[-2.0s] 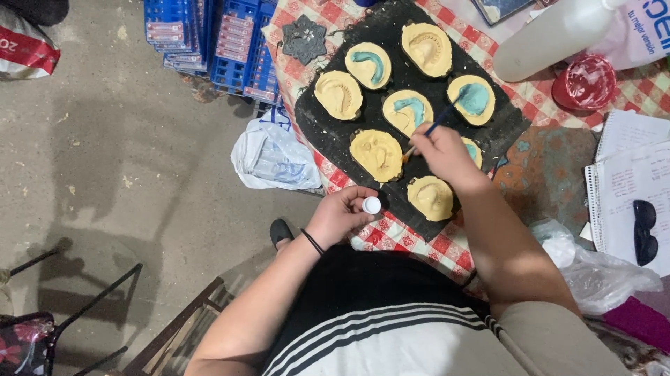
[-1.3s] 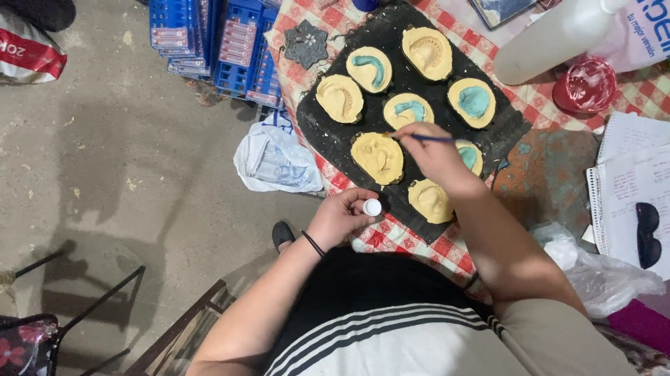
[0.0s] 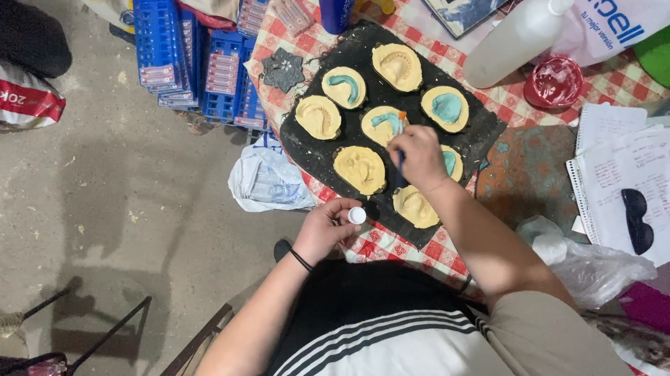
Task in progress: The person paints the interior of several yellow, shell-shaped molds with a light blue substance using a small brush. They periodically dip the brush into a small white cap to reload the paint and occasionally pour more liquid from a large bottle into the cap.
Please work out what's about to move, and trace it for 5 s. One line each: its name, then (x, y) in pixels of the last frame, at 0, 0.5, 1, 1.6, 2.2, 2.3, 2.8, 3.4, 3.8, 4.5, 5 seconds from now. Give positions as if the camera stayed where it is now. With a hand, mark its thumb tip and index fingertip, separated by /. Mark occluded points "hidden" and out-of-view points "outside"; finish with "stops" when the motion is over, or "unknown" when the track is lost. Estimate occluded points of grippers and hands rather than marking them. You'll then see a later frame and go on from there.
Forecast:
small white bottle cap: (357, 215) (360, 217) (361, 211) (364, 201) (404, 163) (418, 160) (365, 208) (323, 236) (319, 238) (298, 263) (270, 299)
blue paintbrush with orange bristles: (401, 155) (410, 170) (529, 146) (528, 62) (556, 99) (573, 111) (522, 206) (492, 257) (484, 265) (459, 314) (423, 358)
large translucent plastic bottle: (513, 42) (513, 42) (513, 42) (517, 39) (520, 71) (523, 90) (489, 149) (478, 182) (474, 187) (460, 221) (424, 264)
left hand: (361, 232)/(361, 209) (365, 233)/(364, 208) (365, 228)/(364, 202) (370, 215)/(366, 192) (415, 183)/(407, 144) (426, 184)/(418, 142) (368, 236)/(366, 178) (323, 261)/(332, 212) (317, 263)/(329, 212) (295, 289)/(308, 241) (268, 330)/(278, 269)
right hand: (390, 147)/(394, 152) (402, 162)/(407, 160) (530, 106)/(518, 100) (488, 47)/(560, 31) (483, 97)/(582, 41) (474, 105)/(583, 56) (439, 160)/(516, 158) (439, 203)/(486, 218) (431, 211)/(477, 225) (408, 249)/(449, 282) (368, 275)/(408, 317)

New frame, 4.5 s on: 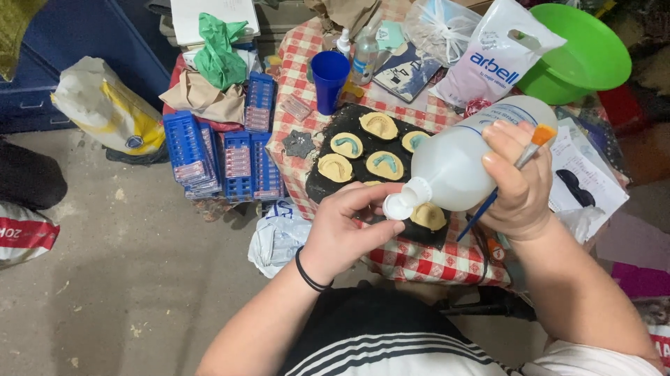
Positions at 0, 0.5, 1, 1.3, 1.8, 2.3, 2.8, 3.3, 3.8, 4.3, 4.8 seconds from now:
small white bottle cap: (398, 207) (389, 231) (401, 223) (413, 209) (386, 201) (396, 196) (378, 196) (382, 198) (385, 200) (381, 211) (383, 211)
blue paintbrush with orange bristles: (499, 188) (492, 221) (489, 219) (517, 184) (551, 124) (531, 117) (455, 163) (436, 184) (427, 188) (406, 156) (396, 156)
large translucent plastic bottle: (477, 156) (467, 189) (460, 199) (479, 175) (531, 114) (515, 109) (455, 100) stops
left hand: (399, 225)/(401, 190) (393, 253)/(390, 209) (405, 244)/(405, 206) (415, 225)/(415, 194) (390, 215)/(388, 192) (401, 208)/(396, 188) (384, 204)/(373, 186) (391, 208)/(382, 189) (392, 210)/(385, 191) (385, 221)/(381, 204) (389, 222)/(385, 204)
right hand: (456, 181)/(490, 160) (439, 204)/(477, 191) (438, 216)/(478, 188) (467, 186)/(511, 154) (516, 112)/(567, 97) (502, 110)/(550, 93) (427, 164)/(420, 166) (405, 180)/(400, 184) (398, 187)/(397, 189) (389, 157)/(388, 158) (382, 159)/(381, 161)

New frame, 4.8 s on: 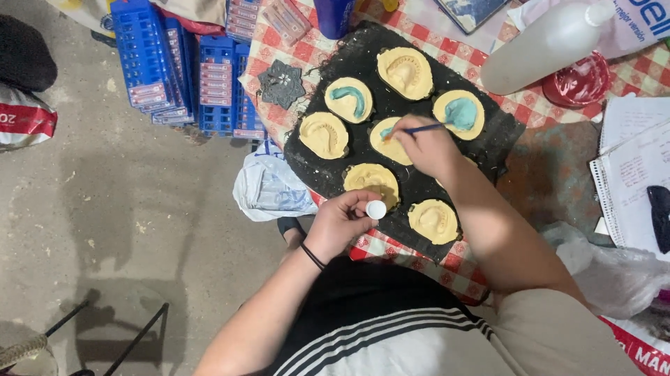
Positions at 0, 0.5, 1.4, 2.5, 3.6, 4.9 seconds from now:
small white bottle cap: (376, 209) (372, 209) (373, 205) (374, 182) (377, 190) (382, 183)
blue paintbrush with orange bristles: (418, 129) (393, 92) (380, 115) (445, 183) (408, 101) (461, 187)
left hand: (379, 226)/(381, 200) (375, 226)/(377, 200) (377, 221)/(377, 195) (380, 198)/(376, 170) (381, 204)/(377, 178) (386, 198)/(382, 171)
right hand: (395, 131)/(394, 132) (378, 113)/(383, 117) (372, 126)/(381, 125) (404, 177)/(399, 176) (394, 119)/(389, 120) (432, 177)/(424, 174)

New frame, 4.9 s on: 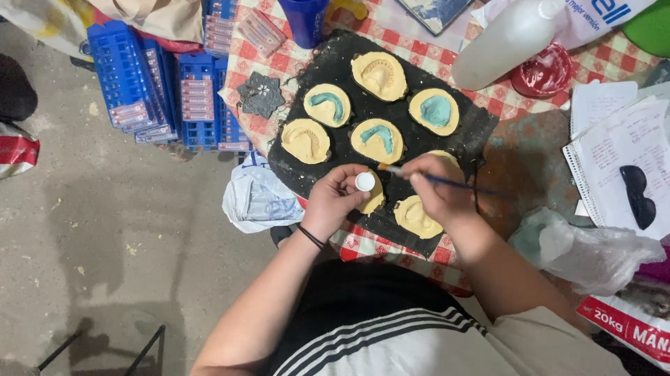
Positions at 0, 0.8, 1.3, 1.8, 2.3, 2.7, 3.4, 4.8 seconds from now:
blue paintbrush with orange bristles: (440, 180) (421, 137) (418, 138) (420, 124) (420, 114) (421, 116) (432, 151) (390, 123)
right hand: (412, 172)/(404, 170) (399, 138)/(397, 146) (394, 137)/(395, 147) (396, 128)/(399, 137) (400, 115)/(399, 126) (402, 117)/(400, 124) (409, 146)/(404, 154) (379, 129)/(389, 132)

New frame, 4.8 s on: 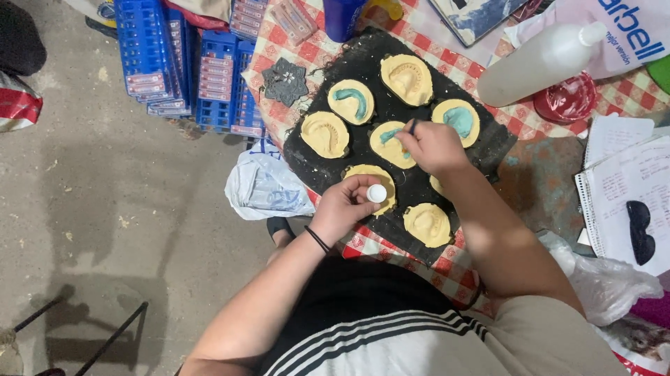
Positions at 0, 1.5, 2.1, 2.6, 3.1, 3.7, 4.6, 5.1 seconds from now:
blue paintbrush with orange bristles: (411, 128) (432, 131) (434, 138) (438, 129) (416, 121) (431, 149) (434, 144) (398, 127)
right hand: (401, 133)/(409, 137) (407, 137)/(405, 139) (407, 132)/(403, 135) (415, 124)/(412, 127) (403, 126)/(410, 137) (406, 152)/(407, 160) (405, 145)/(405, 152) (384, 133)/(385, 138)

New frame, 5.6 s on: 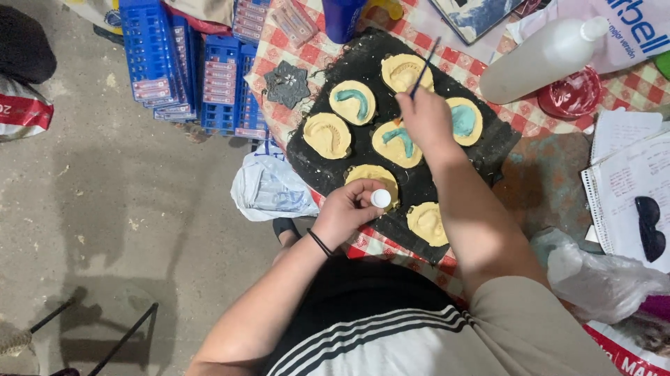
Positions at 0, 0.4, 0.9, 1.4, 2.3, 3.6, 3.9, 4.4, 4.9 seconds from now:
blue paintbrush with orange bristles: (417, 84) (428, 88) (437, 119) (454, 132) (437, 218) (453, 133) (437, 127) (428, 111) (426, 91)
right hand: (393, 100)/(405, 107) (403, 104)/(405, 113) (414, 123)/(414, 128) (430, 125)/(426, 128) (402, 203)/(395, 201) (435, 139)/(433, 144) (411, 120)/(409, 118) (410, 114)/(406, 115) (408, 105)/(410, 109)

